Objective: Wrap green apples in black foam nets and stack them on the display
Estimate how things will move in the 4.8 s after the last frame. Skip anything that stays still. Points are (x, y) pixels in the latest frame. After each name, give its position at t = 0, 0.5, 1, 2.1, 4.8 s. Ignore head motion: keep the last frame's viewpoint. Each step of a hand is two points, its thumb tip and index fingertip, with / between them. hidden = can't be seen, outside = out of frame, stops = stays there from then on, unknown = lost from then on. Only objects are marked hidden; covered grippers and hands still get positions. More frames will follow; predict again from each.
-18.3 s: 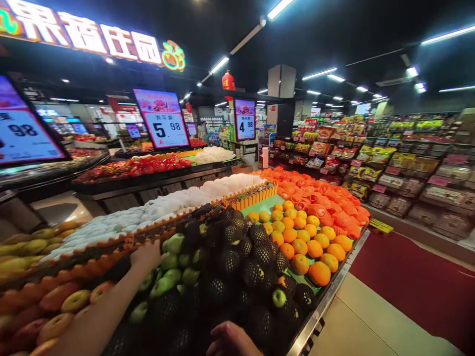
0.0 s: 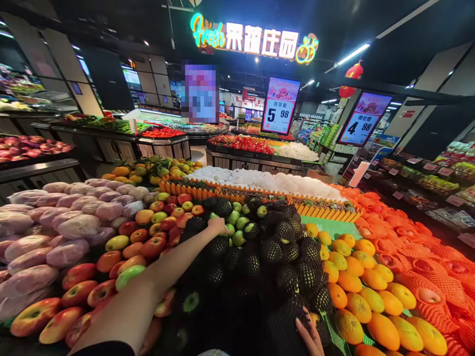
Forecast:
black foam net: (287, 325) hidden hidden (268, 328) (264, 308)
green apple: (229, 230) (222, 221) (252, 293) (268, 331) (264, 310)
left hand: (229, 229)/(223, 225) (223, 215)/(222, 219) (239, 290)/(255, 289) outside/(278, 315) (269, 298)/(268, 313)

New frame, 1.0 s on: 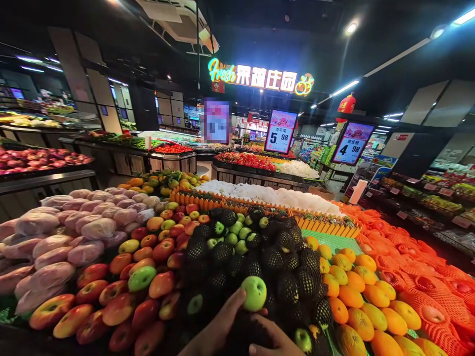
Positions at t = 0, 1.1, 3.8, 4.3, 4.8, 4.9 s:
black foam net: hidden (268, 328) (265, 310) (261, 307) (261, 313) (255, 303)
green apple: (254, 293) (269, 329) (265, 311) (261, 308) (260, 314) (255, 304)
left hand: (243, 286)/(256, 290) outside/(277, 316) (269, 297)/(269, 314) (257, 305)/(268, 297) (248, 323)/(264, 294) (244, 304)/(256, 278)

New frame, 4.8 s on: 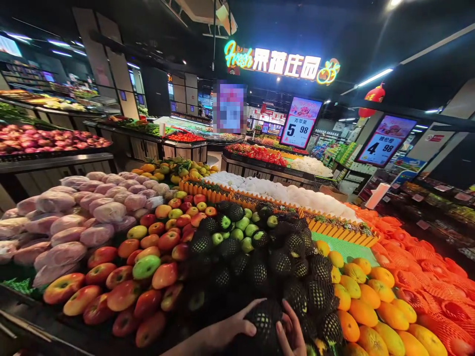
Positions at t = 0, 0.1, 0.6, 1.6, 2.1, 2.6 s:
black foam net: (264, 323) (260, 312) (248, 314) hidden hidden hidden
green apple: (264, 325) (260, 314) hidden hidden hidden hidden
green apple: (248, 213) (248, 213) (248, 213) (248, 213) (252, 209) (255, 206)
left hand: (251, 337)/(269, 304) (247, 315)/(262, 284) (235, 233)/(225, 221) (255, 215)/(253, 210) (253, 213)/(250, 209) (256, 214)/(250, 202)

